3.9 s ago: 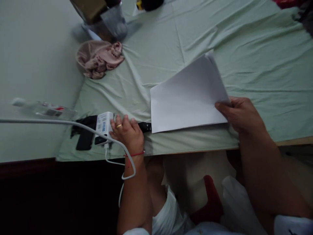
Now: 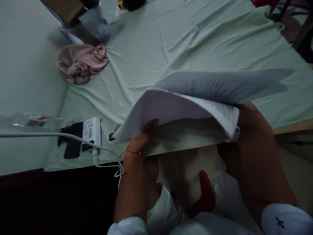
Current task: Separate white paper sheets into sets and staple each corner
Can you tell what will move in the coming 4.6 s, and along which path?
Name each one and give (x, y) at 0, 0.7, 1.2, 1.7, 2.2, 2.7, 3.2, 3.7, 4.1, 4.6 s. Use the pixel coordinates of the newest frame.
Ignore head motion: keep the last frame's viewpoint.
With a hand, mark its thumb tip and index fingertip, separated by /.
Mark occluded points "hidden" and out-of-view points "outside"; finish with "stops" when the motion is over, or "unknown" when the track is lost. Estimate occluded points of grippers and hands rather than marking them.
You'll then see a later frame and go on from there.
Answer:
stack of white paper sheets: (193, 101) (187, 89) (184, 93) (177, 100) (177, 95) (182, 87) (183, 87) (183, 90) (182, 92) (184, 94)
left hand: (156, 124)/(150, 121) (169, 128)/(165, 130) (165, 122)/(161, 122) (154, 120)/(151, 126) (155, 120)/(153, 124) (150, 114)/(150, 126) (151, 113)/(153, 123) (149, 115)/(149, 121) (146, 114)/(149, 124) (148, 116)/(150, 118)
right hand: (217, 98)/(227, 90) (218, 90)/(223, 96) (224, 83)/(232, 102) (212, 102)/(215, 109) (209, 108)/(221, 117) (209, 102)/(220, 113) (210, 101)/(225, 111) (208, 102)/(221, 111) (209, 97)/(219, 109) (208, 99)/(220, 112)

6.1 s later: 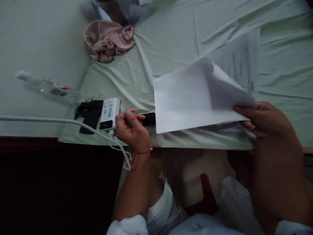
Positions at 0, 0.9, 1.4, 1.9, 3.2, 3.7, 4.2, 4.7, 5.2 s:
stack of white paper sheets: (205, 93) (200, 93) (198, 92) (212, 86) (204, 98) (222, 100) (226, 92) (230, 87) (232, 91)
left hand: (127, 111)/(135, 112) (142, 111)/(141, 103) (146, 112)/(145, 103) (146, 108)/(142, 101) (175, 106)/(178, 103) (175, 99)/(169, 95) (189, 98)/(185, 106) (188, 94)/(184, 103) (186, 94)/(181, 99)
right hand: (230, 112)/(244, 115) (221, 111)/(230, 114) (219, 109)/(228, 112) (234, 99)/(237, 100) (242, 104)/(240, 104) (265, 98)/(263, 100) unknown

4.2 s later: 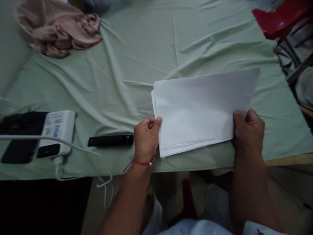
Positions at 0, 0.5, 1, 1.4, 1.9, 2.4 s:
stack of white paper sheets: (201, 112) (204, 107) (206, 111) (208, 113) (204, 113) (202, 116)
left hand: (164, 117)/(159, 124) (163, 112)/(158, 122) (160, 111)/(156, 116) (157, 113)/(157, 113) (166, 114)/(155, 122) (164, 115)/(154, 121)

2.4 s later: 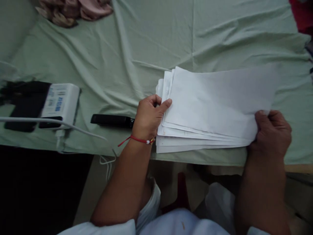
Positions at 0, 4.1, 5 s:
stack of white paper sheets: (214, 108) (231, 93) (217, 110)
left hand: (173, 101)/(162, 106) (185, 108)/(180, 110) (180, 111)/(177, 115)
right hand: (256, 113)/(261, 115) (253, 126)/(259, 124) (246, 128)/(245, 126)

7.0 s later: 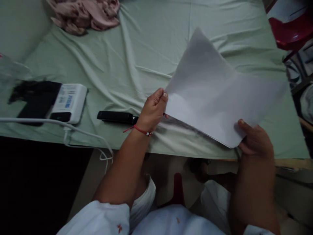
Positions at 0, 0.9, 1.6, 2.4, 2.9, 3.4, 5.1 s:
stack of white paper sheets: (218, 97) (228, 96) (217, 94) (198, 100) (198, 103) (193, 99) (209, 99)
left hand: (173, 91)/(168, 99) (174, 108)/(172, 110) (165, 116)/(160, 119) (155, 113)/(155, 122) (156, 127)/(155, 125) (118, 112)/(113, 110) (134, 108)/(138, 102)
right hand: (234, 121)/(236, 116) (241, 119)/(244, 120) (240, 121)/(245, 122) (225, 115)/(231, 119) (218, 120)/(226, 122) (213, 118)/(221, 121) (227, 117)/(235, 119)

